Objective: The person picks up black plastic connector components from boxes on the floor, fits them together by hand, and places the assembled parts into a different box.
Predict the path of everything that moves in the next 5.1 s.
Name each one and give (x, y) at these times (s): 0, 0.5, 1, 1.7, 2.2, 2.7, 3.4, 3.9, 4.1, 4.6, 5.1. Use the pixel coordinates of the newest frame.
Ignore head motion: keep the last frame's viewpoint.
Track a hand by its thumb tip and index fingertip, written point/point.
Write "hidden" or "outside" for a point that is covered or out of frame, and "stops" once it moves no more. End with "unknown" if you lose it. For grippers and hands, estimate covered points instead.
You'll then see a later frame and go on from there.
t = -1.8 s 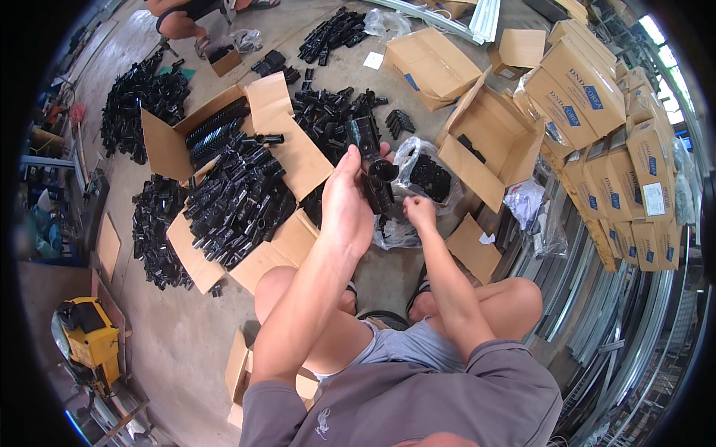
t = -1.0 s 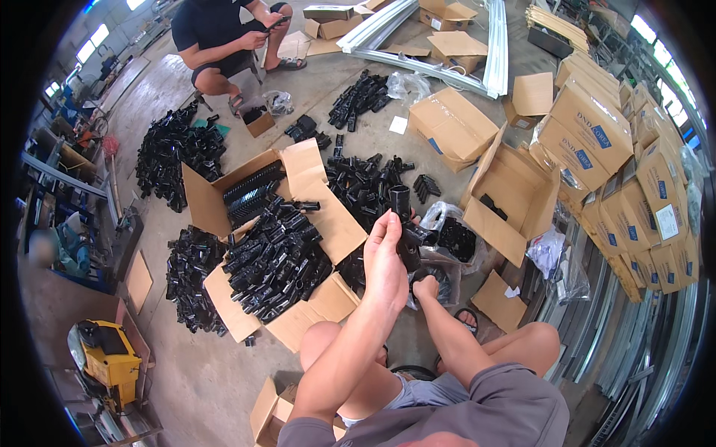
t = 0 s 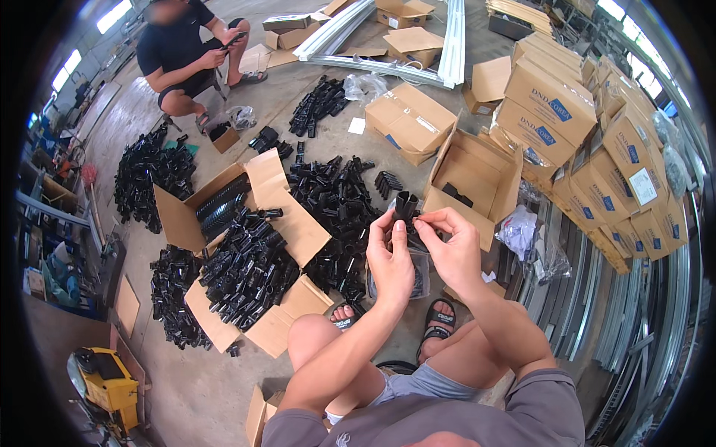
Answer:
black pipe connector assembly: (404, 216) (421, 215) (426, 217) (422, 217) (424, 222) (418, 219) (416, 219) (418, 221) (412, 221) (421, 226) (418, 227)
left hand: (400, 221)/(397, 211) (415, 224)/(410, 212) (421, 226)/(415, 209) (421, 226)/(413, 210) (421, 228)/(414, 212) (414, 225)/(407, 209) (409, 228)/(402, 211) (409, 229)/(404, 214) (406, 233)/(400, 217) (419, 235)/(412, 218) (414, 231)/(409, 220)
right hand: (422, 224)/(423, 221) (428, 228)/(436, 226) (439, 224)/(444, 218) (434, 231)/(439, 224) (436, 230)/(438, 229) (431, 231)/(435, 226) (425, 234)/(432, 226) (428, 236)/(433, 229) (423, 236)/(429, 229) (434, 236)/(434, 230) (419, 249)/(425, 234)

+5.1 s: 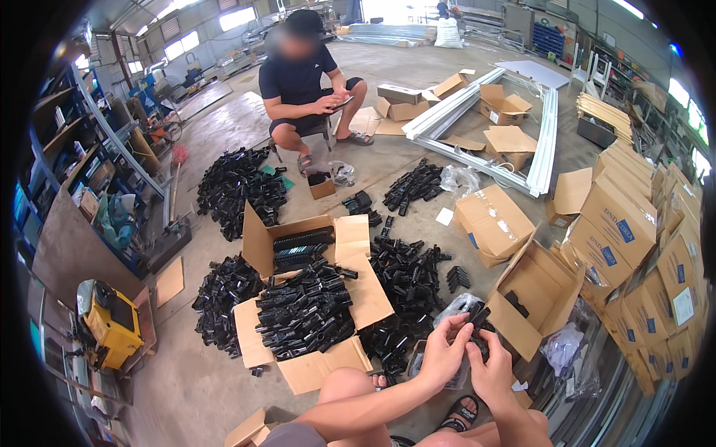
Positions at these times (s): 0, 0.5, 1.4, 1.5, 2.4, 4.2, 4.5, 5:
black pipe connector assembly: (475, 325) (473, 337) (508, 337) (508, 340) (489, 334) (448, 295) (451, 304) (474, 322)
left hand: (471, 327)/(469, 317) (471, 327)/(475, 328) (496, 364)/(507, 360) (497, 369)/(509, 362) (485, 367)/(490, 357) (418, 320)/(427, 315) (444, 339)/(447, 329) (469, 355)/(472, 346)
right hand: (470, 344)/(479, 333) (488, 338)/(492, 340) (532, 327)/(528, 330) (534, 327)/(527, 331) (509, 331)/(505, 328) (324, 314)/(338, 309) (476, 308)/(470, 324) (503, 316)/(486, 332)

